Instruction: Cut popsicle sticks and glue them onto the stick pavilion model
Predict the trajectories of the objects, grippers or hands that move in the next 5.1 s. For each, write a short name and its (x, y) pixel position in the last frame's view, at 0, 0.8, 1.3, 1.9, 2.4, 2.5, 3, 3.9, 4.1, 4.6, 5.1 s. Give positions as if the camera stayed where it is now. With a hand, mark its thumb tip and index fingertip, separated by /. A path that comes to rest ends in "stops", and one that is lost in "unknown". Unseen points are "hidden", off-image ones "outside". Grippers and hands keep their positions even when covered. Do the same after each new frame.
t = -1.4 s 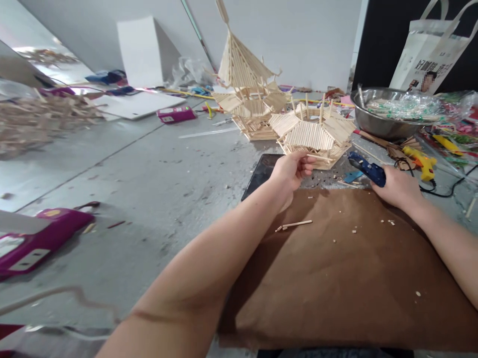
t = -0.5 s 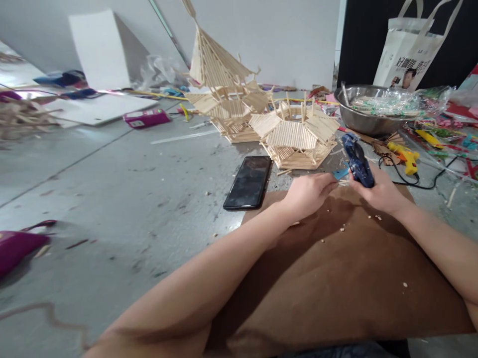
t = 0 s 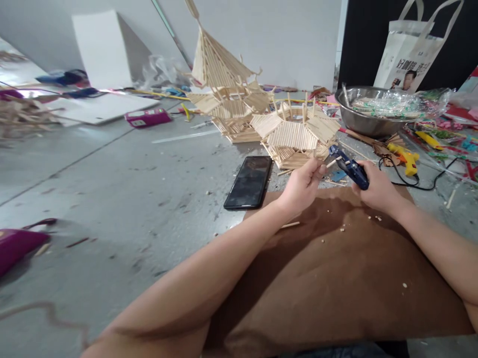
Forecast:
blue cutting pliers: (351, 168) (363, 158) (362, 161) (351, 170) (351, 171) (351, 171) (352, 169) (355, 172) (354, 173) (355, 174) (357, 184)
short wooden stick: (331, 163) (327, 158) (329, 162) (329, 166) (331, 167) (331, 168) (333, 170) (302, 159) (300, 157) stops
left hand: (324, 168)/(323, 177) (317, 165)/(318, 174) (319, 167)/(319, 176) (327, 170)/(322, 181) (327, 172)/(323, 182) (327, 173)/(323, 183) (327, 175)/(326, 182) (294, 156)/(294, 158) (292, 154)/(291, 156) stops
right hand: (355, 186)/(352, 167) (373, 174)/(374, 152) (369, 177)/(364, 156) (361, 190)/(349, 171) (360, 191)/(353, 180) (359, 191)/(355, 183) (354, 188)/(357, 185) (359, 183)/(370, 177) (357, 183)/(370, 177) (357, 184)/(370, 176) (347, 168)/(350, 160)

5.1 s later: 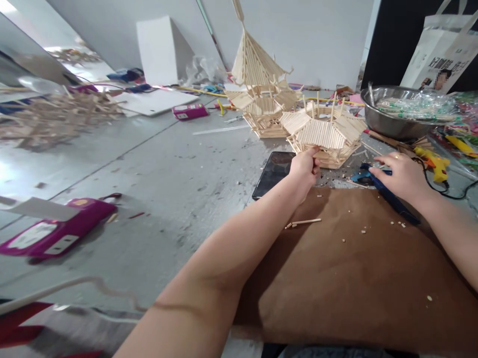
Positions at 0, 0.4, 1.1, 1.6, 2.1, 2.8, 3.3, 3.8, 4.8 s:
yellow hot glue gun: (434, 161) (434, 161) (434, 161) (432, 159) (429, 152) (422, 132) (406, 155) (398, 155) (399, 155)
short wooden stick: (323, 152) (328, 153) (335, 162) (345, 171) (353, 172) (347, 167) stops
left hand: (318, 148)/(318, 151) (318, 147)/(318, 152) (335, 156)/(330, 161) (348, 168)/(346, 176) (354, 176)/(354, 182) (347, 171)/(347, 178) stops
right hand: (370, 169)/(373, 160) (334, 153)/(335, 154) (349, 147)/(350, 155) (430, 154)/(440, 157) unknown

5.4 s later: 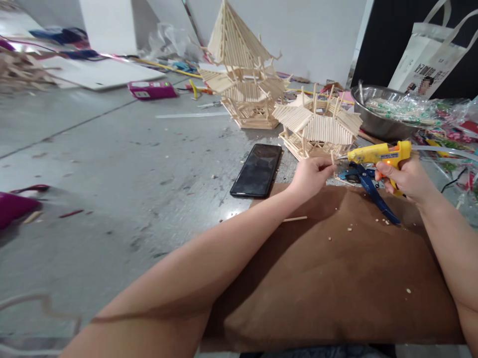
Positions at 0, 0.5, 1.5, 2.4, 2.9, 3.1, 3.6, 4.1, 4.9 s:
yellow hot glue gun: (385, 156) (390, 156) (395, 160) (395, 159) (395, 156) (419, 143) (411, 162) (416, 164) (416, 164)
short wooden stick: (333, 163) (326, 157) (326, 158) (326, 159) (327, 158) (331, 159) (328, 156) (324, 152) (331, 151)
left hand: (334, 168)/(334, 176) (322, 154)/(324, 159) (323, 159)/(333, 164) (323, 159)/(333, 163) (323, 159)/(332, 163) (326, 157)/(328, 162) (327, 154)/(323, 162) (318, 151)/(315, 159) (325, 147)/(321, 155)
right hand: (377, 165)/(378, 170) (381, 166)/(383, 174) (383, 170)/(387, 174) (383, 171)/(386, 175) (384, 165)/(388, 171) (413, 146)/(413, 152) (416, 157)/(429, 167) (353, 158)/(351, 157) (347, 158)/(340, 151)

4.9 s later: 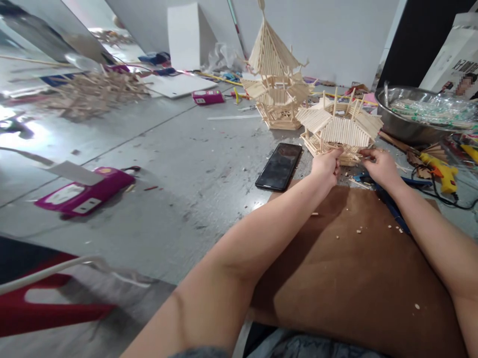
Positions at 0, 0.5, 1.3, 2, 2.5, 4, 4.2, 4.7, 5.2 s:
left hand: (342, 148)/(337, 156) (340, 146)/(335, 152) (338, 144)/(333, 151) (333, 143)/(331, 147) (334, 142)/(331, 147) (334, 144)/(334, 148) stops
right hand: (364, 160)/(357, 153) (363, 161)/(358, 155) (361, 157)/(357, 152) (348, 152)/(351, 154) stops

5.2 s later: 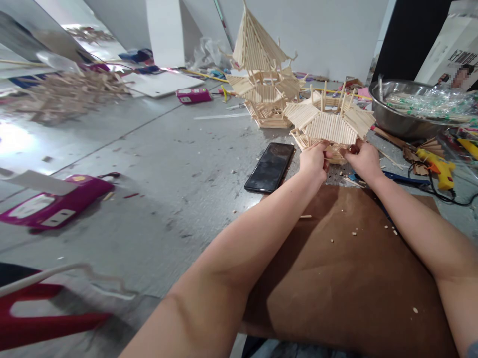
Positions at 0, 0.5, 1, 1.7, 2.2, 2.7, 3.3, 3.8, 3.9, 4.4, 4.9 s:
left hand: (327, 142)/(328, 145) (327, 142)/(327, 145) (333, 143)/(331, 148) (335, 143)/(336, 146) (335, 143)/(335, 147) (335, 145)/(335, 147) (335, 149)/(335, 150) (353, 164)/(355, 171) (363, 173)/(364, 180) (392, 225)/(390, 231) (317, 167)/(318, 168)
right hand: (342, 150)/(346, 153) (342, 150)/(347, 154) (343, 151)/(348, 155) (345, 149)/(348, 154) (344, 149)/(347, 153) (345, 149)/(346, 154) (347, 152)/(345, 153) (361, 157)/(357, 156) (365, 159)/(362, 159) (379, 162)/(381, 172) (390, 162)/(385, 170)

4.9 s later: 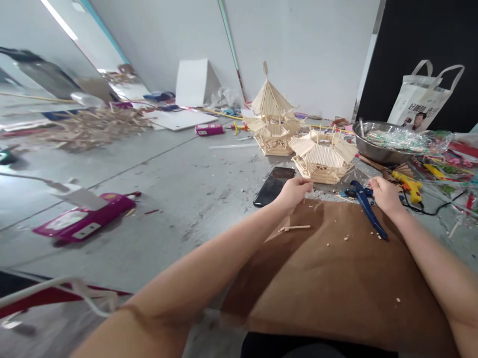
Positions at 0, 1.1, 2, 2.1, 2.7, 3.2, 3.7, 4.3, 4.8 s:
thin wooden stick: (367, 179) (365, 153) (319, 143) (322, 141) (318, 148) (321, 146) (317, 147) (321, 140) (318, 142)
left hand: (314, 185)/(314, 186) (303, 158)/(302, 152) (308, 167)/(303, 155) (308, 167)/(302, 155) (307, 168)/(305, 162) (309, 171)/(309, 163) (309, 173)/(309, 163) (306, 170)/(306, 163) (308, 168)/(306, 158)
right hand: (371, 180)/(368, 187) (369, 153)/(369, 157) (325, 144)/(327, 147) (328, 140)/(330, 143) (322, 153)/(326, 155) (328, 148)/(330, 151) (319, 154)/(322, 155) (330, 137)/(331, 140) (320, 135)/(322, 139)

